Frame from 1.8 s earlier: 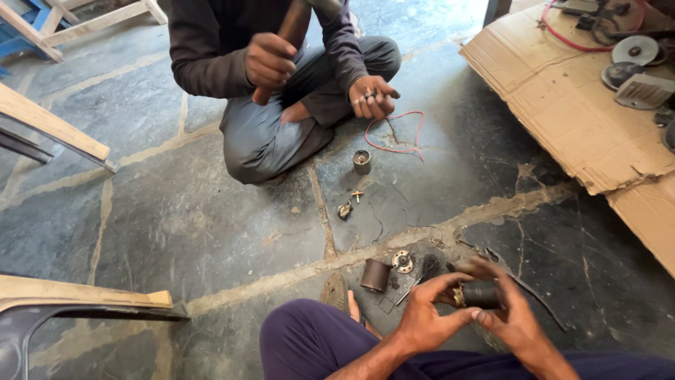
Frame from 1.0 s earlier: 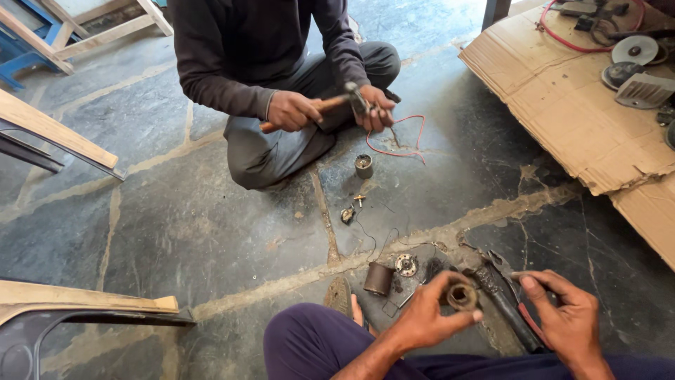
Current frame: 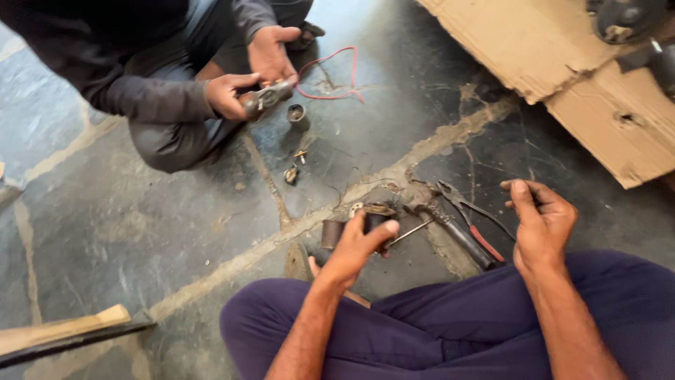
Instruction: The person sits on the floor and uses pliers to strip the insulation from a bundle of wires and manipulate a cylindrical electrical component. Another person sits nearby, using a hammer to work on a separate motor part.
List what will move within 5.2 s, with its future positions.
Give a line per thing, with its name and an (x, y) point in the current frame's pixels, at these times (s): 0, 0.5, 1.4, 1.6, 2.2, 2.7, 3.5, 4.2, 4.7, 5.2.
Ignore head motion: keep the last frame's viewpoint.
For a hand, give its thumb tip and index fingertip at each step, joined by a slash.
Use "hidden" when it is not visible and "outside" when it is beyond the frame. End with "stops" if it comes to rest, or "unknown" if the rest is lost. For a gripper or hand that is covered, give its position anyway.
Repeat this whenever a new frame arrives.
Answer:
black cylindrical coil with brass-colored end: (378, 220) (368, 247) (400, 280) stops
tangled bundle of dark wire: (389, 211) (389, 211) (389, 211) (398, 196) (367, 206) (394, 249) (333, 211) (372, 216) (380, 225) (348, 210)
left hand: (391, 225)/(388, 218) (377, 274)/(375, 240) (329, 194)/(309, 196) (346, 195)/(317, 193) (379, 213)/(377, 207) (399, 265)/(405, 246) (337, 202)/(343, 209) (397, 222)/(382, 205) (403, 232)/(408, 212) (364, 204)/(363, 216)
right hand: (517, 182)/(512, 181) (492, 186)/(495, 183) (410, 216)/(421, 202) (409, 217)/(420, 201) (378, 254)/(386, 225) (425, 236)/(410, 210) (385, 260)/(379, 241) (436, 212)/(426, 203) (454, 206)/(450, 193) (394, 258)/(385, 239)

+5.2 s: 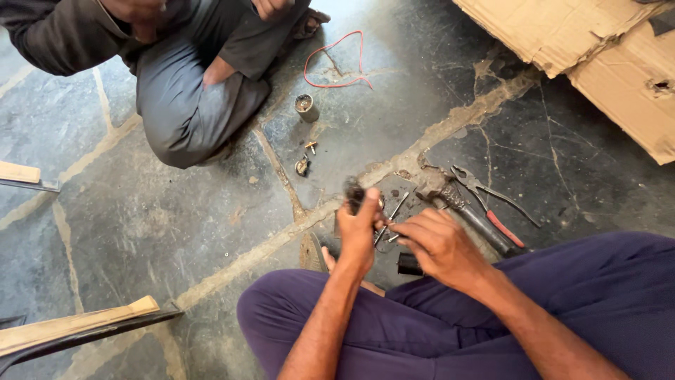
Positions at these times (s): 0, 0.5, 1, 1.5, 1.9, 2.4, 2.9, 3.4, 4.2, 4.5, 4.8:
black cylindrical coil with brass-colored end: (411, 264) (411, 264) (411, 264) (411, 264) (411, 264) (411, 264) (411, 264) (411, 264) (411, 264) (400, 256) (391, 249)
tangled bundle of dark wire: (356, 197) (402, 222) (363, 199) (418, 236) (343, 211) (414, 238) (335, 206) (422, 260) (397, 236) (393, 233) (366, 209)
left hand: (372, 191)/(373, 203) (429, 251)/(426, 222) (385, 199)/(378, 202) (439, 256)/(429, 230) (326, 190)/(337, 196) (432, 264)/(422, 231) (341, 196)/(349, 202) (431, 284)/(427, 258) (421, 265)/(397, 229) (419, 253)/(413, 232) (389, 207)/(386, 215)
right hand: (405, 244)/(394, 226) (417, 232)/(419, 223) (402, 257)/(399, 238) (430, 222)/(430, 213) (406, 234)/(401, 234) (442, 225)/(437, 207) (382, 273)/(384, 250) (451, 217)/(451, 204) (434, 219)/(434, 209) (417, 243)/(407, 217) (398, 270)/(390, 242)

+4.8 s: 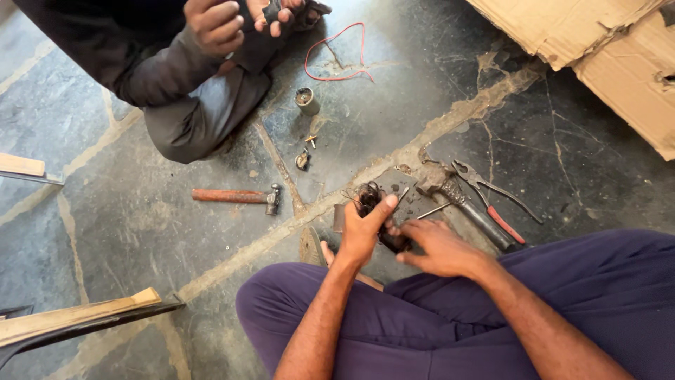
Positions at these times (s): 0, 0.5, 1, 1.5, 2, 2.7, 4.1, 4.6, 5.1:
black cylindrical coil with brass-colored end: (394, 241) (404, 241) (412, 243) (414, 249) (464, 193) (426, 212) (420, 197) (393, 240) (404, 231)
tangled bundle of dark wire: (369, 199) (378, 204) (394, 224) (388, 207) (398, 235) (415, 240) (411, 239) (374, 198) (352, 205)
thin metal rod: (428, 213) (428, 208) (411, 236) (412, 230) stops
left hand: (392, 198)/(389, 206) (406, 213)/(380, 213) (408, 241)/(398, 214) (413, 221)/(393, 202) (420, 257)/(422, 248) (433, 217)/(437, 236) (410, 199)/(439, 230) (386, 189)/(388, 187) (329, 180)/(348, 186)
right hand: (402, 261)/(394, 233) (406, 255)/(407, 239) (416, 247)/(420, 225) (418, 273)/(412, 230) (468, 214)/(474, 187) (441, 241)/(439, 200) (442, 221)/(450, 199) (425, 259)/(422, 237) (415, 249)/(413, 221)

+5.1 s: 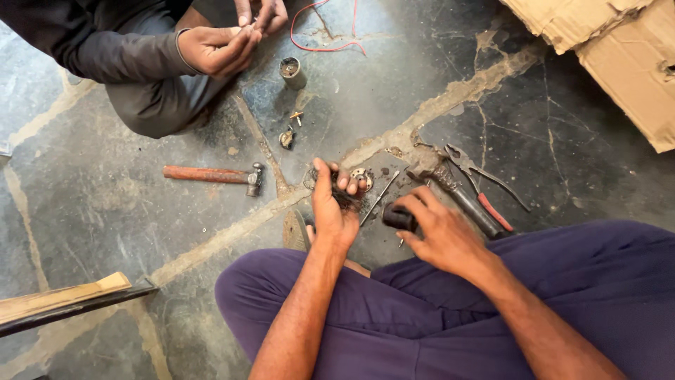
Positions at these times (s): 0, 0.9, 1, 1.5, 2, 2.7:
black cylindrical coil with brass-colored end: (400, 217) (415, 197) (406, 204) (489, 150) (419, 208) (573, 122)
tangled bundle of dark wire: (337, 188) (352, 176) (347, 172) (382, 189) (345, 173) (391, 195)
left hand: (314, 160)/(334, 167) (317, 162)/(340, 163) (311, 163)/(335, 164) (398, 185)/(384, 177) (354, 172)/(340, 155) (409, 205)/(405, 193)
right hand: (401, 235)/(400, 205) (418, 200)/(420, 183) (409, 219)/(410, 196) (510, 169)/(511, 140) (418, 223)/(415, 203) (574, 177)/(614, 141)

